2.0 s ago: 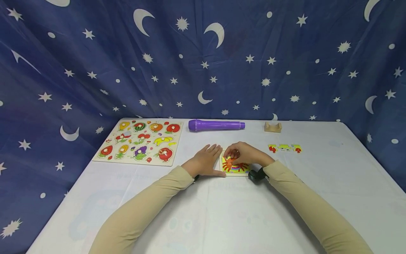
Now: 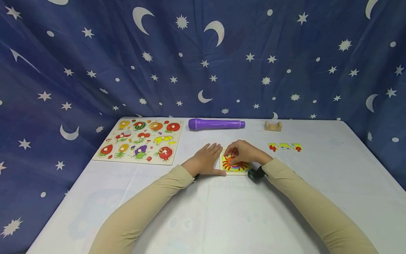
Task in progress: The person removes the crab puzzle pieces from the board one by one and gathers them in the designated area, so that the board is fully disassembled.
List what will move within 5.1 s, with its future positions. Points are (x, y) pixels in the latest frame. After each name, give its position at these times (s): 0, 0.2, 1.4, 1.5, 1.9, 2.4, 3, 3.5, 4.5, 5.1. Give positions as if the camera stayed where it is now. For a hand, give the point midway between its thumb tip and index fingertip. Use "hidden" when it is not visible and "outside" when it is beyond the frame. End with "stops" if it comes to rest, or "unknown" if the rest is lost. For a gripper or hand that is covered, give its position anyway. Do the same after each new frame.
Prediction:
yellow jigsaw piece with orange crab side: (227, 159) (227, 159) (260, 151) (267, 150) (278, 154) stops
right hand: (227, 160) (227, 160) (259, 152) (266, 152) (278, 154) (277, 156) (278, 157) (278, 157) (234, 158) (234, 160)

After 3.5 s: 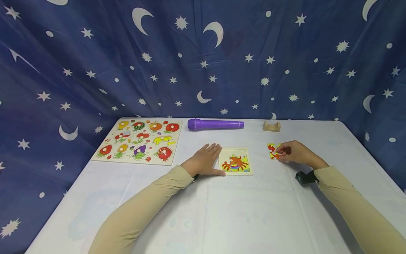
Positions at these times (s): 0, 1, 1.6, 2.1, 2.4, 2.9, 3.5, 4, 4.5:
right hand: (277, 157) (233, 158) stops

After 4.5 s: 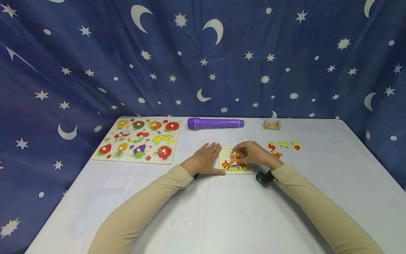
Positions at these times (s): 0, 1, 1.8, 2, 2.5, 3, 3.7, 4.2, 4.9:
orange crab face jigsaw piece: (235, 155) (268, 150) (287, 154) stops
right hand: (235, 158) (268, 150) (289, 154) (288, 155) (290, 156) (290, 156) (266, 152) (243, 158) (241, 161)

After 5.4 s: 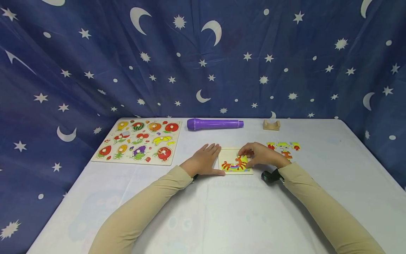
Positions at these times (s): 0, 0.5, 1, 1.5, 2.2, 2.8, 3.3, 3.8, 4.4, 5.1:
yellow jigsaw piece with orange crab side: (243, 159) (243, 159) (243, 159) (243, 158) (246, 155) (284, 149) (303, 152) (301, 155) stops
right hand: (241, 161) (242, 159) (242, 160) (243, 160) (247, 156) (284, 150) (303, 153) (302, 156) stops

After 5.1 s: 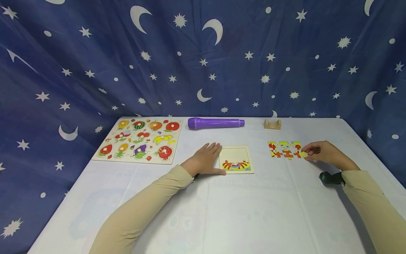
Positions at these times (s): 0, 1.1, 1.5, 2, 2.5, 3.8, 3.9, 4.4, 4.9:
crab legs corner jigsaw piece: (226, 167) (226, 167) (226, 167) (227, 166) (227, 166) (227, 166) (227, 165) (237, 161) (275, 157)
right hand: (303, 155) (257, 154) (232, 162) (227, 166) (228, 166) (228, 166) (227, 166) (237, 161) (275, 158)

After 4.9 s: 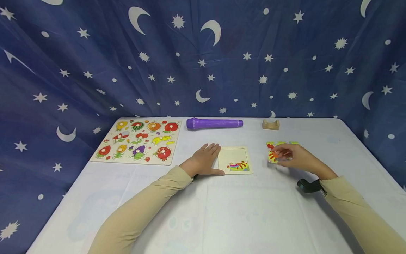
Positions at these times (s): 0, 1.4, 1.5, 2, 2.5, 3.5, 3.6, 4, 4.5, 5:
rainbow striped jigsaw piece: (234, 167) (234, 167) (234, 167) (234, 167) (234, 167) (234, 167) (234, 167) (233, 168) (235, 166) (247, 160)
right hand: (274, 158) (252, 162) (245, 164) (233, 169) (233, 169) (234, 169) (234, 169) (234, 168) (235, 167) (250, 160)

